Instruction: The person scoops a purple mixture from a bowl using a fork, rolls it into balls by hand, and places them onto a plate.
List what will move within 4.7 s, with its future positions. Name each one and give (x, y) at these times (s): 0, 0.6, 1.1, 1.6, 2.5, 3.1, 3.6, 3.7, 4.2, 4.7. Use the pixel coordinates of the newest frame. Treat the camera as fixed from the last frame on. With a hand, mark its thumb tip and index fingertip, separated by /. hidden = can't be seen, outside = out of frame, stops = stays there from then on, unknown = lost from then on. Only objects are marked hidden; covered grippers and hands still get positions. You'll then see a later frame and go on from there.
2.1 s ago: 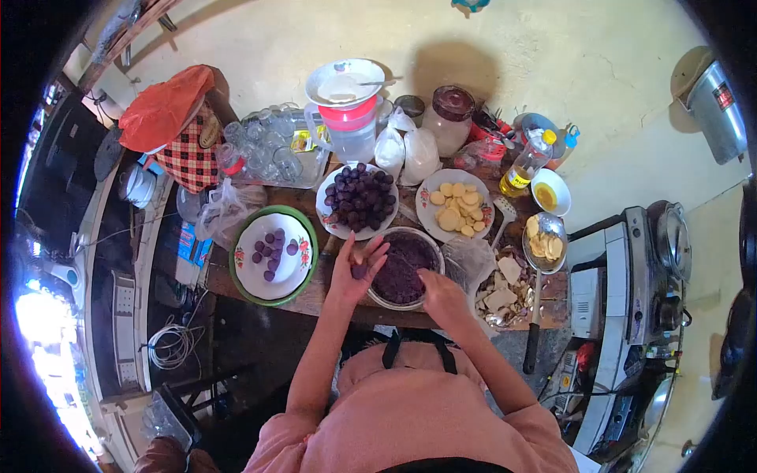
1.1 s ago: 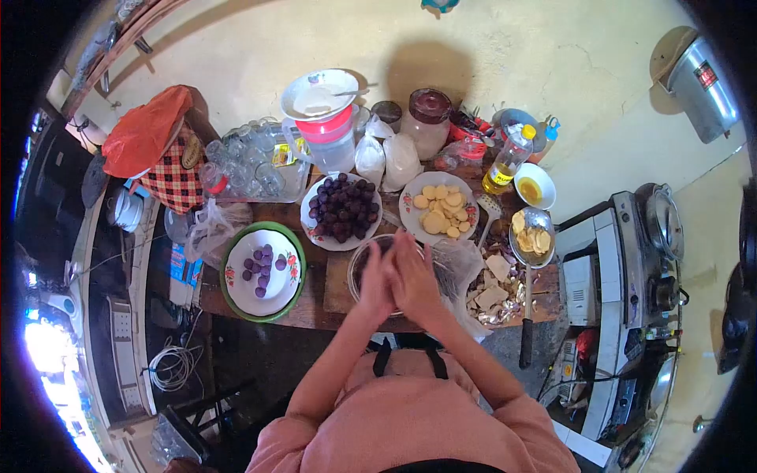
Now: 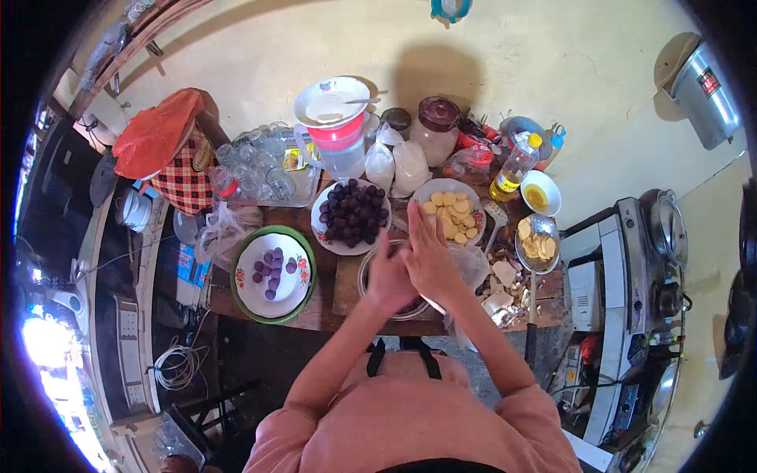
metal fork: hidden hidden hidden hidden (417, 271) (410, 278) (403, 284) (400, 287) (409, 282) (417, 278)
purple dough ball: hidden hidden hidden (333, 290) (287, 277) stops
left hand: (382, 230)/(430, 226) (370, 219)/(419, 223) (371, 228)/(419, 228) (327, 255)/(335, 263) (324, 286)/(323, 283) (374, 307)/(378, 302) (364, 284)/(363, 270) (367, 286)/(365, 272) (361, 280)/(355, 267) (395, 253)/(388, 241)
right hand: (398, 250)/(413, 207) (365, 243)/(384, 196) (338, 259)/(354, 200) (348, 262)/(357, 219) (416, 262)/(414, 262) (400, 309)/(398, 303) (407, 283)/(406, 276) (403, 288)/(402, 280) (431, 280)/(419, 283) (450, 277)/(433, 278)

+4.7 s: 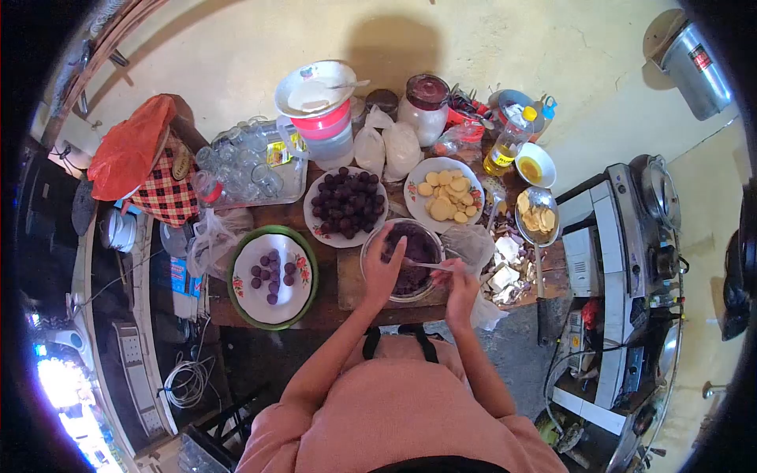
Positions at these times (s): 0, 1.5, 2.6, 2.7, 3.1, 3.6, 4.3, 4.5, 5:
metal fork: (426, 265) (417, 263) (475, 311) (483, 310) (428, 279) hidden hidden hidden hidden
purple dough ball: (389, 252) (350, 265) (389, 257) (387, 261) (378, 265) (379, 267) (381, 271) (383, 268) (382, 274)
left hand: (400, 242)/(391, 229) (339, 234)/(362, 234) (387, 228)/(394, 238) (388, 233)/(392, 245) (374, 235)/(372, 257) (365, 236)/(367, 257) (372, 236)/(394, 226) (370, 233)/(390, 225) (374, 230)/(388, 257)
right hand: (461, 261)/(442, 264) (450, 256)/(435, 261) (475, 306)/(464, 291) (483, 299)/(469, 288) (434, 285)/(432, 277) (440, 287)/(456, 266) (424, 251)/(430, 225) (411, 251)/(416, 222) (431, 264)/(430, 242)

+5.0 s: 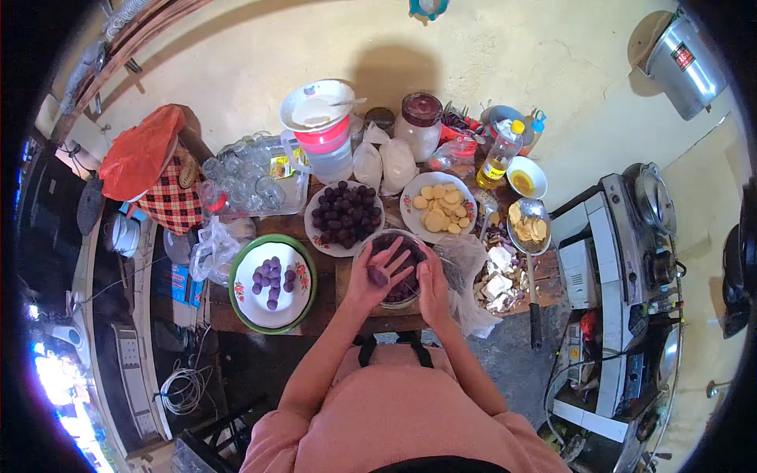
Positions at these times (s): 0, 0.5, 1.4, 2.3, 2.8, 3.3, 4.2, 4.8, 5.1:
purple dough ball: (377, 277) hidden hidden hidden hidden hidden hidden (393, 278) hidden
left hand: (370, 236)/(383, 260) (385, 247)/(415, 243) (369, 242)/(403, 238) (361, 253)/(398, 249) (369, 249)/(394, 249) (385, 250)/(377, 271) (372, 251)/(400, 248) (385, 244)/(412, 242) (385, 246)/(401, 246)
right hand: (423, 266)/(422, 247) (387, 256)/(396, 227) (390, 259)/(390, 253) (400, 251)/(395, 244) (396, 257)/(390, 245) (396, 263)/(399, 233) (388, 258)/(386, 251) (399, 260)/(409, 231) (416, 258)/(408, 258)

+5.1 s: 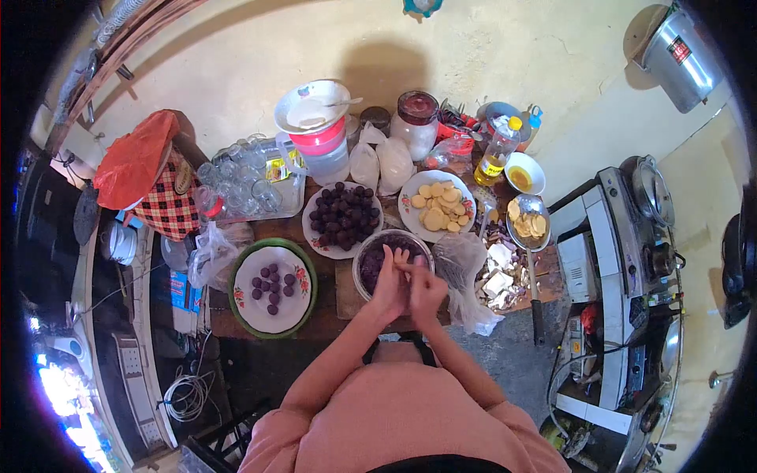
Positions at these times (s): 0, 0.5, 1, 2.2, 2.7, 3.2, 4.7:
left hand: (385, 248)/(401, 246) (367, 246)/(387, 242) (384, 247)/(376, 273) (364, 246)/(375, 251) (386, 250)/(422, 242) (367, 242)/(405, 237) (382, 242)/(421, 236)
right hand: (417, 259)/(409, 259) (420, 245)/(415, 252) (397, 279)/(407, 242) (373, 295)/(371, 262) (383, 257)/(399, 233) (393, 270)/(405, 230) (388, 272)/(394, 232)

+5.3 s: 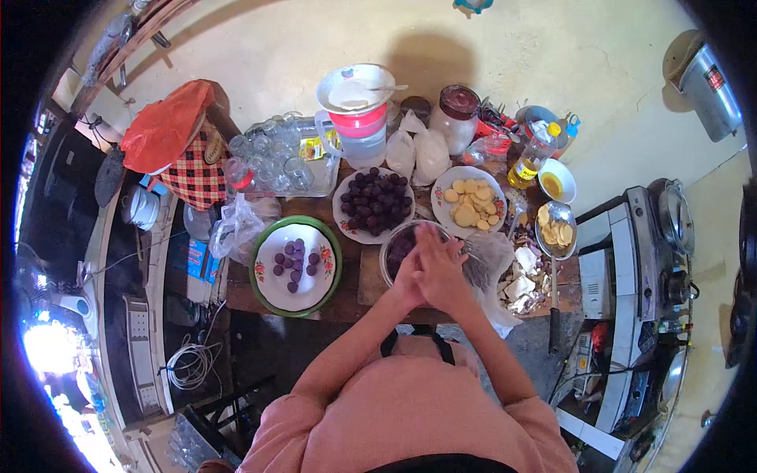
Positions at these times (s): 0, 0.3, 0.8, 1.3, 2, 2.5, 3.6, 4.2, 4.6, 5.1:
metal fork: hidden hidden hidden (442, 295) (433, 289) hidden (445, 243) (442, 259) (441, 256) (428, 278)
purple dough ball: hidden (414, 276) (355, 270) (307, 263) (281, 257) (289, 249) stops
left hand: (419, 237)/(451, 236) (408, 231)/(443, 234) (414, 248)/(433, 250) (301, 246)/(306, 256) (292, 248)/(290, 244) (394, 284)/(387, 280) (386, 283)/(377, 272) (390, 284)/(382, 264) (383, 246)/(376, 231) (406, 225)/(418, 225)
right hand: (412, 273)/(422, 233) (459, 236)/(454, 195) (376, 273)/(375, 230) (464, 247)/(461, 222) (436, 305)/(442, 291) (423, 249)/(427, 248) (446, 237)/(453, 243) (467, 244)/(455, 254) (483, 251)/(466, 258) (430, 315)/(433, 299)

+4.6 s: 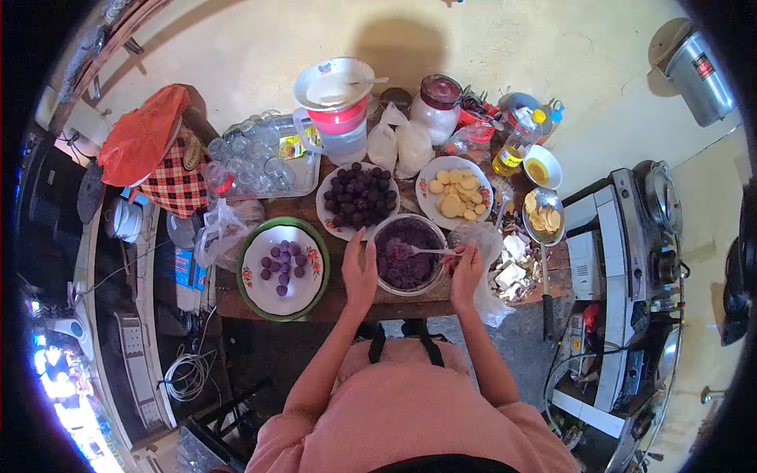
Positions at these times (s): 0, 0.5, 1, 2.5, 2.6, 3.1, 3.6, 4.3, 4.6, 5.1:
metal fork: (431, 251) (418, 273) (430, 281) (437, 262) (443, 260) (409, 277) (459, 293) (417, 271) (429, 280) (457, 271)
lump of purple dough: (400, 250) (403, 246) (408, 251) (373, 254) (373, 253) (394, 250) stops
left hand: (371, 245)/(363, 229) (392, 220)/(405, 219) (402, 228)/(404, 227) (371, 223)/(383, 230) (368, 223)/(385, 226) (389, 218)/(396, 223) (381, 220)/(386, 235) (387, 231)/(403, 219) (384, 233)/(384, 231) (380, 226)/(377, 238)
right hand: (473, 243)/(456, 251) (423, 311)/(426, 295) (439, 319)/(441, 304) (476, 256)/(460, 262) (484, 258)/(466, 261) (415, 314)/(414, 300) (473, 313)/(465, 297) (433, 308)/(432, 293) (448, 314)/(448, 301) (476, 284)/(468, 276)

